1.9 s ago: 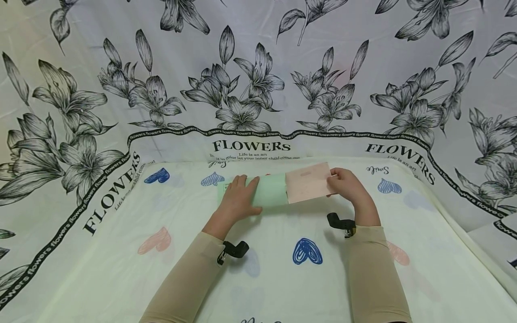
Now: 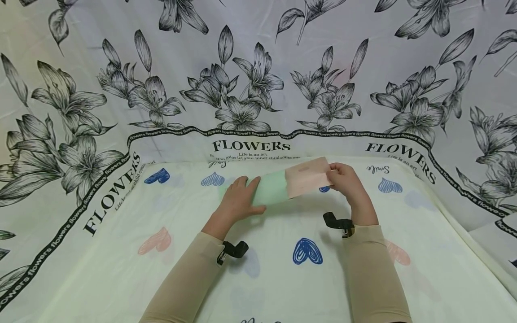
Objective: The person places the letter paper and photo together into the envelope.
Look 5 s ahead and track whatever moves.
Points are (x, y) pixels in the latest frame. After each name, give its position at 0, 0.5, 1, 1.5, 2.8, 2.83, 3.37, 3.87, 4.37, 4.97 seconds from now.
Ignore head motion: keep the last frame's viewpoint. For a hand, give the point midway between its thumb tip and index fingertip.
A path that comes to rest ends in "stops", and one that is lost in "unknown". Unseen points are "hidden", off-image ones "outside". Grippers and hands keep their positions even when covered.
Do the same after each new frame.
folded pink letter paper with photo: (308, 178) (308, 173) (307, 178) (307, 179) (303, 182) (302, 182) (298, 182) (295, 182) stops
right hand: (323, 169) (324, 168) (321, 174) (319, 174) (320, 177) (319, 177) (320, 178) (314, 180) stops

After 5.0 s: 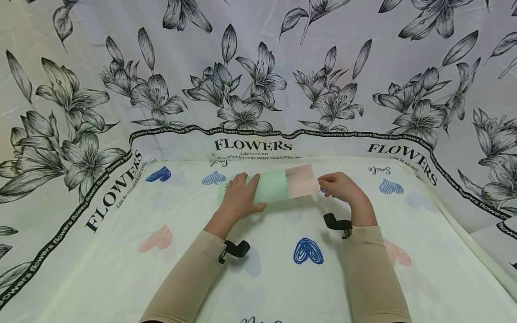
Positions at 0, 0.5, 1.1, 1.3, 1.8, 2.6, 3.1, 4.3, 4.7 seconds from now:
folded pink letter paper with photo: (292, 182) (292, 183) (290, 183) (290, 183) (288, 184) (285, 186) (284, 185) (282, 186) (279, 187)
right hand: (314, 181) (311, 184) (311, 184) (310, 185) (308, 186) (304, 188) (307, 186) (302, 190) (300, 191)

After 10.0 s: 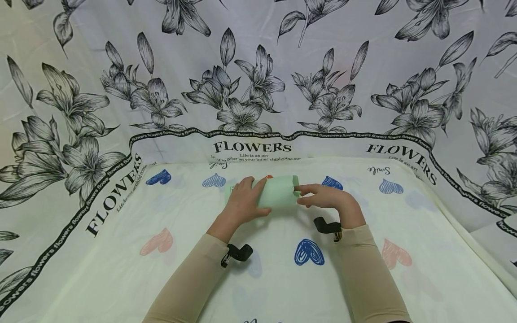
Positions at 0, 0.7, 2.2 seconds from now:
left hand: (263, 195) (261, 199) (257, 208)

